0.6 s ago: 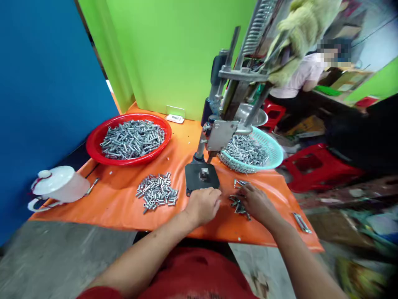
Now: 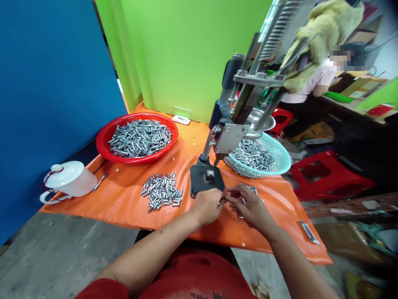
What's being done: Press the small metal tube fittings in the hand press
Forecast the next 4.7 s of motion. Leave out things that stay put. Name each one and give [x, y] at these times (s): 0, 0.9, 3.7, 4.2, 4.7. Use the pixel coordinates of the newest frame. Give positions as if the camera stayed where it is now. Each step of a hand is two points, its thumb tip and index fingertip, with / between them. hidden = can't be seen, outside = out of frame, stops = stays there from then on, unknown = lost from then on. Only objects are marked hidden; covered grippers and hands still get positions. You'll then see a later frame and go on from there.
press lever wrapped in yellow cloth: [318, 40] [318, 40] [243, 186] [241, 188] hidden
small metal tube fitting: [221, 202] [206, 174] [211, 173] [206, 175] hidden
left hand: [226, 199]/[225, 201] [211, 174]/[211, 174] [212, 176]/[209, 172] [215, 173]/[213, 176] [181, 196]/[179, 197]
right hand: [230, 197]/[227, 192] [214, 169]/[215, 170] [240, 178]/[239, 178] [239, 179]/[242, 175] unknown

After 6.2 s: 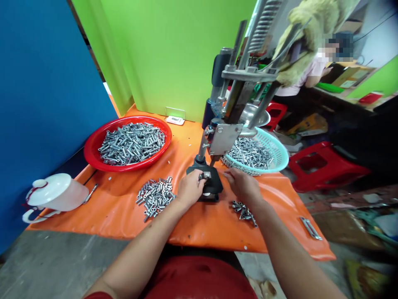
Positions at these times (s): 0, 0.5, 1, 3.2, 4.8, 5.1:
press lever wrapped in yellow cloth: [310, 37] [310, 37] [310, 37] [288, 200] [296, 55] [305, 40]
left hand: [204, 179]/[204, 174] [209, 178]/[208, 173] [210, 176]/[209, 175] [209, 180]/[205, 173] [171, 199]/[170, 199] [173, 198]/[173, 200]
right hand: [224, 175]/[224, 172] [237, 184]/[241, 185] [220, 173]/[220, 171] [247, 173]/[258, 167] [336, 62]/[256, 94] [263, 144]/[250, 143]

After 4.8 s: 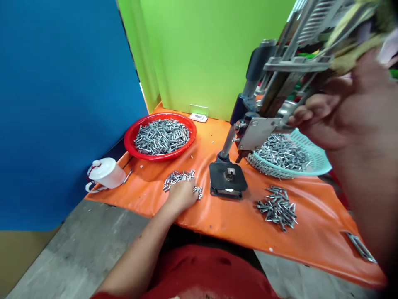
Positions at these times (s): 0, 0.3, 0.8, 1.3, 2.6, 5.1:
press lever wrapped in yellow cloth: [362, 37] [377, 20] [377, 20] [377, 20] [377, 20] [265, 158]
small metal tube fitting: hidden hidden [217, 183] [225, 172] [226, 171] [231, 171]
left hand: [194, 190]/[194, 190] [197, 189]/[196, 191] [227, 185]/[229, 184] [228, 175]/[230, 168] [234, 174]/[232, 169] [232, 175]/[230, 169]
right hand: outside/[301, 85] [305, 139]/[287, 138] [231, 182]/[229, 181] [234, 174]/[230, 171] [252, 176]/[253, 178] [280, 168]/[280, 166]

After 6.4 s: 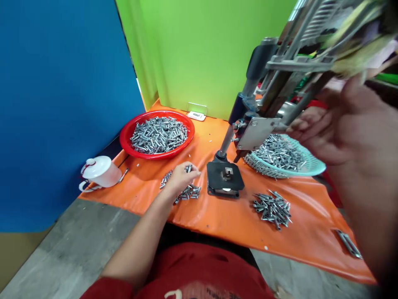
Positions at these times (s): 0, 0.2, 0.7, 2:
small metal tube fitting: hidden hidden [208, 185] [224, 172]
left hand: [201, 173]/[197, 174] [192, 189]/[192, 190] [222, 191]/[218, 191] [227, 175]/[228, 167]
right hand: [395, 72]/[309, 90] [299, 134]/[286, 128] [223, 190]/[219, 184] [274, 191]/[275, 189]

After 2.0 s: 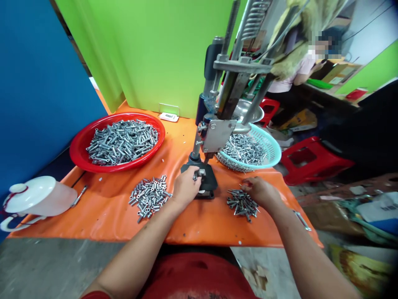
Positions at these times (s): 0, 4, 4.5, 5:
press lever wrapped in yellow cloth: [297, 35] [217, 172] [229, 184] [299, 74]
small metal tube fitting: [197, 174] [203, 173] [196, 175] [154, 144]
left hand: [199, 177]/[200, 170] [204, 176]/[202, 171] [207, 172]/[205, 176] [162, 143]/[154, 146]
right hand: [244, 185]/[244, 183] [231, 176]/[229, 173] [235, 180]/[236, 175] [318, 70]/[264, 97]

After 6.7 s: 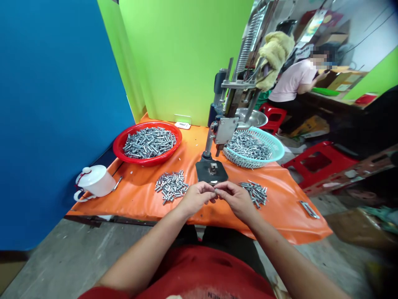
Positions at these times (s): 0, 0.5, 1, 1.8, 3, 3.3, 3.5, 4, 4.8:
small metal tube fitting: [210, 192] [210, 166] [212, 167] [227, 187] hidden hidden hidden hidden hidden
thin metal pin: [216, 191] [213, 166] [221, 172] [238, 189] [317, 215] [309, 217] stops
left hand: [217, 192]/[214, 191] [211, 170]/[213, 162] [213, 170]/[213, 164] [233, 194]/[231, 182] [236, 204]/[237, 208] [237, 204]/[237, 208] [237, 204]/[237, 208] [236, 205]/[237, 209] [232, 206]/[235, 210]
right hand: [216, 189]/[214, 187] [215, 165]/[213, 165] [256, 180]/[256, 181] [244, 194]/[243, 190] [314, 213]/[314, 214] [326, 209]/[324, 209] [307, 199]/[304, 198] [270, 193]/[264, 189] [310, 216]/[306, 217]

